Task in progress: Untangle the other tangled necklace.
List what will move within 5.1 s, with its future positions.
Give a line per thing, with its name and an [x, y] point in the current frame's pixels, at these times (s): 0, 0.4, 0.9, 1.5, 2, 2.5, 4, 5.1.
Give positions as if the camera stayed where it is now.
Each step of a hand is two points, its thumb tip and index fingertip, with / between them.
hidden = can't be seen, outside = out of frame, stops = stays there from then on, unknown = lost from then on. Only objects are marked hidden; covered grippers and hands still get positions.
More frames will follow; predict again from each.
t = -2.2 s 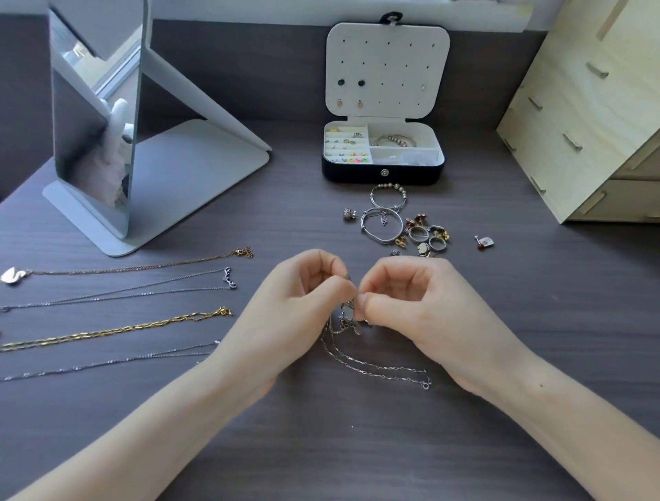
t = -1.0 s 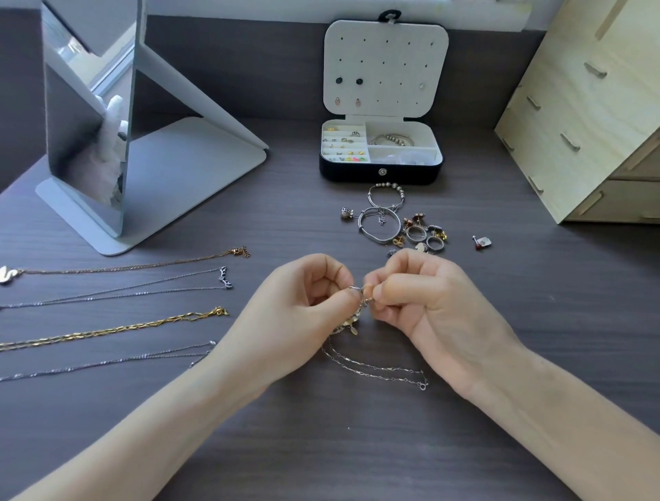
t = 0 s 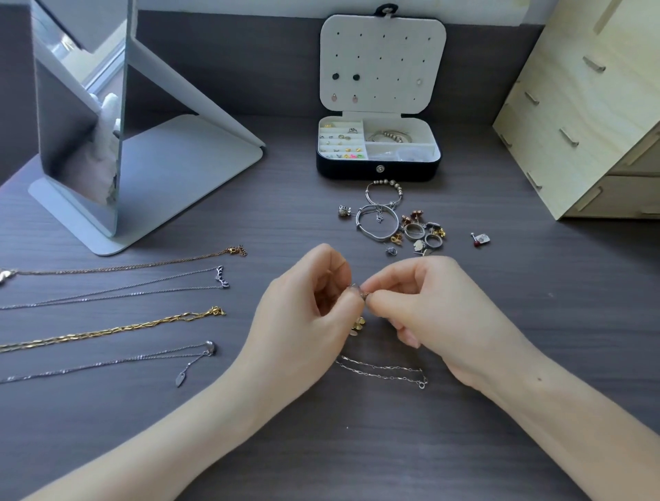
tangled silver and gold necklaces: [357, 321] [354, 294] [362, 300] [364, 294] [365, 295] [361, 297] [359, 285] [352, 286]
left hand: [359, 286]/[347, 294] [342, 277]/[334, 284] [351, 271]/[339, 294] [353, 276]/[351, 293] [351, 286]/[356, 296] [350, 273]/[349, 298] [351, 251]/[361, 260] [349, 267]/[334, 276]
right hand: [364, 299]/[355, 299] [367, 284]/[366, 282] [361, 289]/[372, 277] [369, 277]/[354, 276] [374, 278]/[353, 285] [368, 292]/[356, 289] [367, 284]/[373, 294] [359, 276]/[362, 287]

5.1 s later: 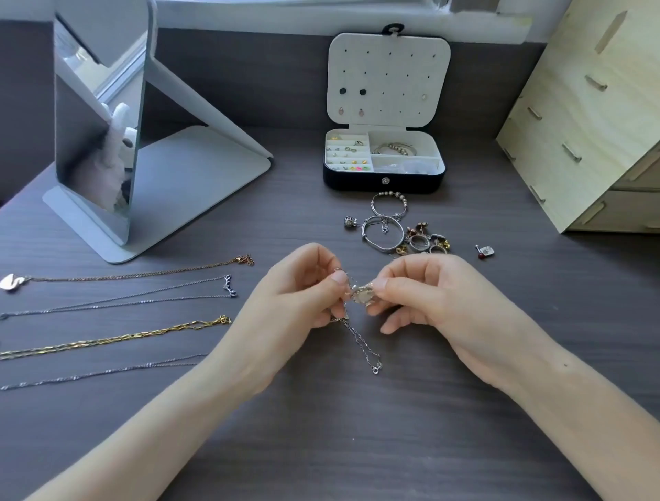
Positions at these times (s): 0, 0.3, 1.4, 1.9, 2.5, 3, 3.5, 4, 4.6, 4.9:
tangled silver and gold necklaces: [359, 297] [359, 298] [366, 304] [366, 306] [367, 296] [373, 294] [366, 309] [369, 308] stops
left hand: [355, 279]/[341, 287] [352, 274]/[349, 282] [351, 269]/[355, 298] [356, 278]/[345, 302] [355, 267]/[350, 293] [360, 273]/[353, 299] [383, 297]/[356, 304] [378, 294]/[356, 295] [363, 283]/[340, 300] [353, 279]/[337, 294]
right hand: [365, 287]/[368, 299] [365, 290]/[364, 302] [384, 313]/[396, 295] [375, 315]/[377, 286] [372, 312]/[356, 309] [375, 314]/[360, 307] [367, 308]/[359, 303] [380, 303]/[358, 290] [385, 301]/[372, 293] [380, 301]/[369, 290]

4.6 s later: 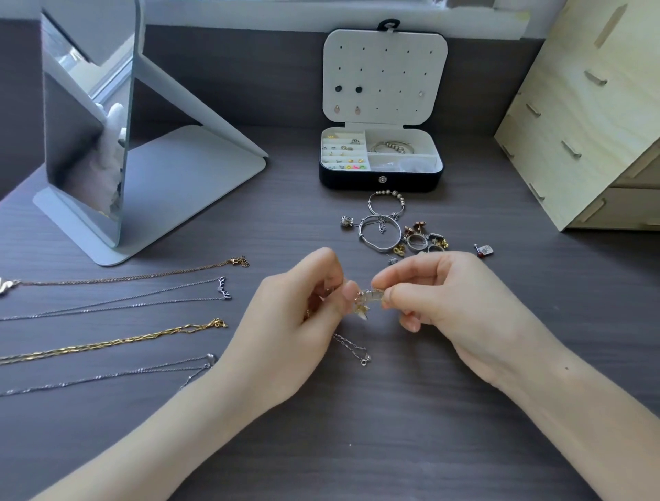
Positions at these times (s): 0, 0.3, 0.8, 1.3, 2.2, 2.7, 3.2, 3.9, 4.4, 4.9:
tangled silver and gold necklaces: [363, 304] [366, 306] [365, 305] [356, 307] [360, 311] [354, 292] [354, 290] [361, 294] [359, 291] [360, 288]
left hand: [359, 284]/[336, 301] [348, 280]/[333, 295] [384, 316]/[370, 293] [371, 319]/[363, 304] [354, 310]/[371, 311] [350, 304]/[350, 282] [349, 306]/[353, 284] [351, 306]/[351, 293] [353, 294]/[352, 307] [373, 308]/[352, 315]
right hand: [382, 302]/[369, 294] [377, 303]/[365, 291] [370, 295]/[359, 286] [373, 290]/[352, 282] [374, 312]/[363, 301] [371, 323]/[352, 309] [364, 269]/[362, 279] [388, 258]/[381, 277] [379, 243]/[378, 271] [376, 254]/[369, 281]

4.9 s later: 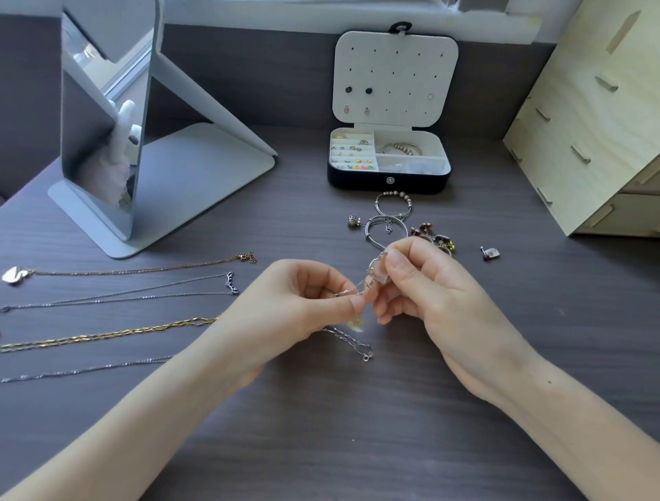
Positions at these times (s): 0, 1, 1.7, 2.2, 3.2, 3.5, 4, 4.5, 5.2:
tangled silver and gold necklaces: [367, 286] [364, 286] [359, 303] [360, 310] [344, 309] [339, 314] [343, 310] [340, 312] [352, 314]
left hand: [379, 306]/[359, 313] [363, 284]/[360, 314] [353, 280]/[354, 301] [357, 288]/[363, 299] [361, 264]/[348, 299] [371, 260]/[348, 299] [350, 260]/[345, 292] [352, 270]/[340, 300] [356, 275]/[350, 308]
right hand: [383, 253]/[376, 279] [356, 301]/[362, 261] [367, 297]/[377, 261] [359, 300]/[347, 302] [344, 297]/[346, 310] [344, 299]/[338, 313] [354, 301]/[351, 311] [346, 297]/[353, 316] [356, 291]/[365, 312]

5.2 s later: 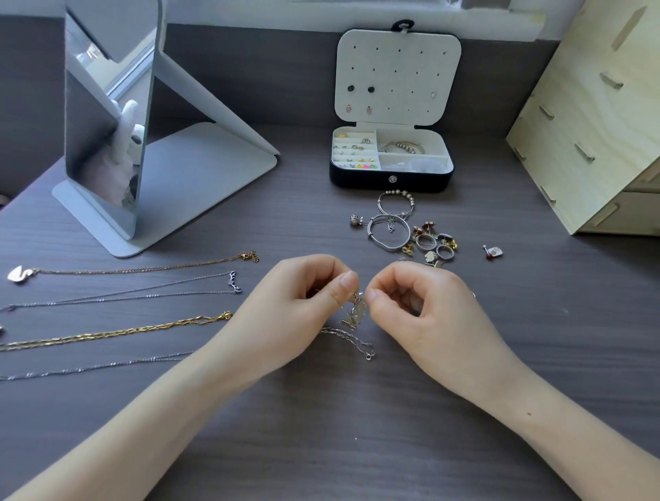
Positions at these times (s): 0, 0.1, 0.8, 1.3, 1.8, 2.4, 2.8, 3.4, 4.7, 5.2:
tangled silver and gold necklaces: [355, 313] [354, 315] [359, 313] [361, 308] [350, 298] [349, 285] [338, 306] [328, 305] [362, 344] [380, 333]
left hand: [358, 274]/[353, 307] [362, 277]/[355, 308] [370, 304]/[355, 301] [368, 307]/[351, 315] [379, 290]/[355, 294] [350, 274]/[360, 283] [337, 277]/[351, 274] [338, 281]/[344, 271] [359, 308]/[373, 289] [343, 347]/[395, 293]
right hand: [358, 290]/[368, 311] [357, 291]/[364, 311] [364, 292]/[367, 310] [367, 291]/[371, 307] [360, 297]/[372, 317] [364, 266]/[362, 276] [372, 284]/[362, 279] [356, 301]/[363, 302] [445, 358]/[459, 363] [460, 379]/[478, 390]

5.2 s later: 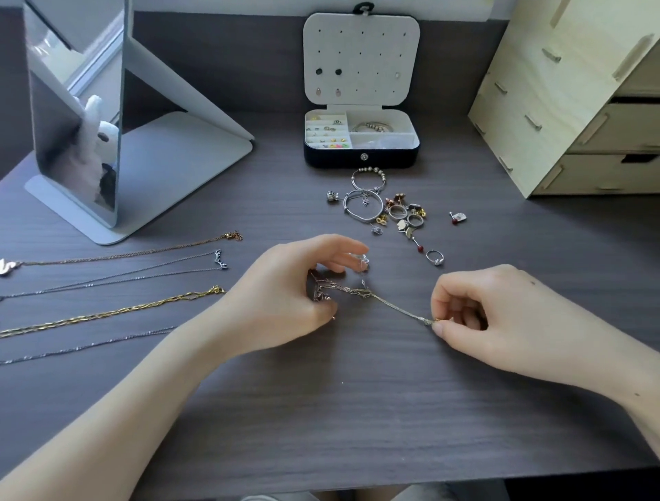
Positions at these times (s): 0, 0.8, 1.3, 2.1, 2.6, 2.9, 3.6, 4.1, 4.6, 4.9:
tangled silver and gold necklaces: [359, 292] [350, 291] [350, 290] [314, 292] [327, 295] [335, 303] [339, 299] [337, 301] [345, 300] [354, 311]
left hand: [326, 307]/[370, 256] [323, 307]/[333, 286] [295, 333]/[310, 320] [303, 329]/[305, 328] [326, 325]/[327, 312] [319, 338]/[331, 334] [321, 338]/[322, 340] [316, 330]/[304, 340] [341, 300]/[343, 299] [328, 298]/[344, 301]
right hand: [431, 325]/[445, 330] [337, 254]/[341, 236] [389, 239]/[377, 227] [298, 302]/[299, 280] [300, 287]/[306, 285] [310, 257]/[317, 260] [322, 254]/[307, 251] [344, 282]/[326, 262] [351, 309]/[361, 317] [371, 321]/[381, 329]

